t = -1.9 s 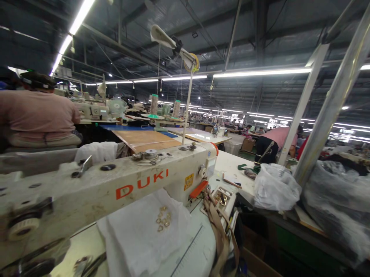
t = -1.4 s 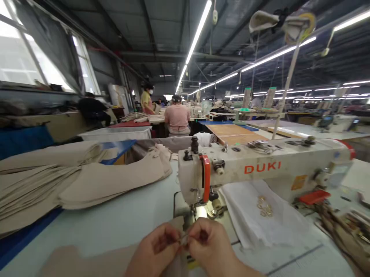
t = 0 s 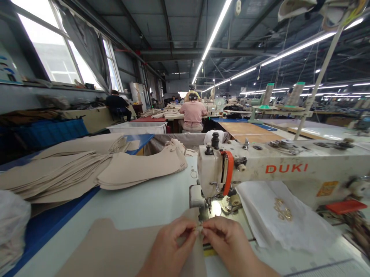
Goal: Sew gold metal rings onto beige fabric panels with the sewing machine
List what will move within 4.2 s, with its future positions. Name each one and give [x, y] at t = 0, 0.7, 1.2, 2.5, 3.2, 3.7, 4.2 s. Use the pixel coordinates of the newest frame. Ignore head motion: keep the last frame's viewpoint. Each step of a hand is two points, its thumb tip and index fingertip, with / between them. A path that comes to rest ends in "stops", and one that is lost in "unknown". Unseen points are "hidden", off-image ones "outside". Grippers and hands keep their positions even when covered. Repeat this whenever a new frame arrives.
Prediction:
beige fabric panel: [128, 254] [119, 274] [140, 263] [147, 272] [152, 260] [158, 252] [160, 248]
gold metal ring: [198, 228] [197, 234] [203, 235] hidden hidden hidden hidden
left hand: [195, 231]/[199, 239] [183, 235]/[191, 231] [188, 241]/[198, 225] [200, 226]/[204, 237] [199, 226]/[204, 235] [205, 224]/[207, 234] [205, 223]/[208, 233]
right hand: [203, 231]/[197, 238] [210, 236]/[205, 243] [210, 237]/[210, 241] [206, 227]/[208, 228] [211, 258]/[213, 256] [210, 258]/[211, 261] [211, 258]/[211, 262]

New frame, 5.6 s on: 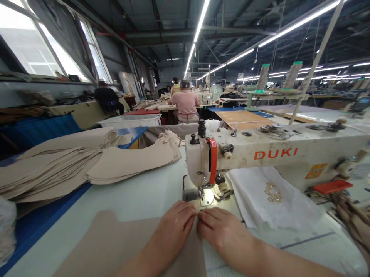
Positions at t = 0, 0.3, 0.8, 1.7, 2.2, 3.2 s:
beige fabric panel: [134, 246] [145, 233] [153, 219] [148, 225] [150, 222] [150, 218]
left hand: [194, 213]/[200, 219] [198, 203]/[203, 208] [200, 193]/[204, 200] [197, 201]/[204, 199] stops
right hand: [201, 236]/[199, 232] [204, 225]/[205, 221] [207, 214]/[205, 211] [205, 221]/[204, 216] [205, 220]/[205, 218] [204, 219]/[203, 215]

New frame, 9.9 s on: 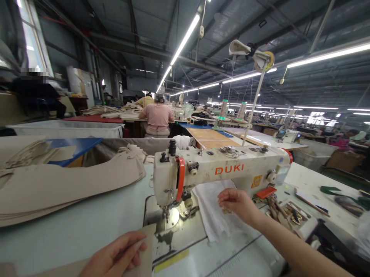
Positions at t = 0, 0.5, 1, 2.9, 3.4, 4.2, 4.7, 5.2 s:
gold metal ring: [221, 202] [196, 228] [148, 245] [142, 258] [143, 256] stops
right hand: [217, 203]/[217, 202] [197, 233]/[197, 224] [145, 247]/[150, 247] [141, 260]/[146, 253] unknown

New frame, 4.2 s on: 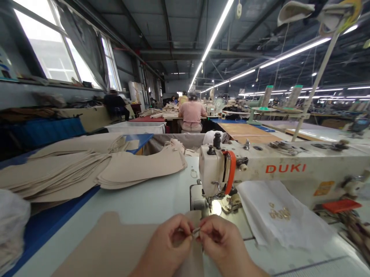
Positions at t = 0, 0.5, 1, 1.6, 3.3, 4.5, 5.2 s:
beige fabric panel: [132, 252] [134, 250] [132, 252] [135, 248] [136, 259] [142, 248] [142, 248]
gold metal ring: [195, 230] [197, 232] [197, 232] [199, 237] hidden hidden hidden
left hand: [189, 241]/[188, 241] [195, 235]/[191, 234] [195, 235]/[193, 234] [198, 242]/[197, 247] [194, 224]/[198, 236] [198, 222]/[201, 230] [202, 221]/[202, 229]
right hand: [201, 236]/[202, 242] [201, 234]/[202, 239] [200, 235]/[200, 240] [201, 243]/[205, 246] [202, 223]/[205, 228] [201, 259]/[203, 260] [201, 258]/[203, 259]

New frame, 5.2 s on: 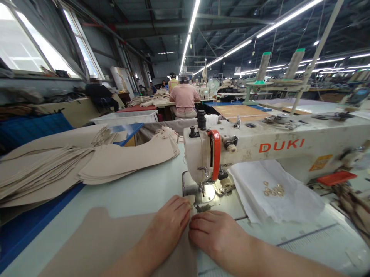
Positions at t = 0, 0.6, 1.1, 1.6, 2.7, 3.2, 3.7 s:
beige fabric panel: [126, 243] [122, 248] [140, 234] [148, 222] stops
left hand: [191, 209]/[193, 215] [186, 216]/[195, 217] [199, 202]/[207, 205] [201, 195]/[206, 198] [199, 200]/[205, 194] stops
right hand: [192, 244]/[194, 244] [192, 232]/[191, 228] [205, 220]/[204, 215] [207, 211]/[205, 208] [206, 218]/[205, 215] [205, 219]/[207, 216] [206, 214]/[206, 212]

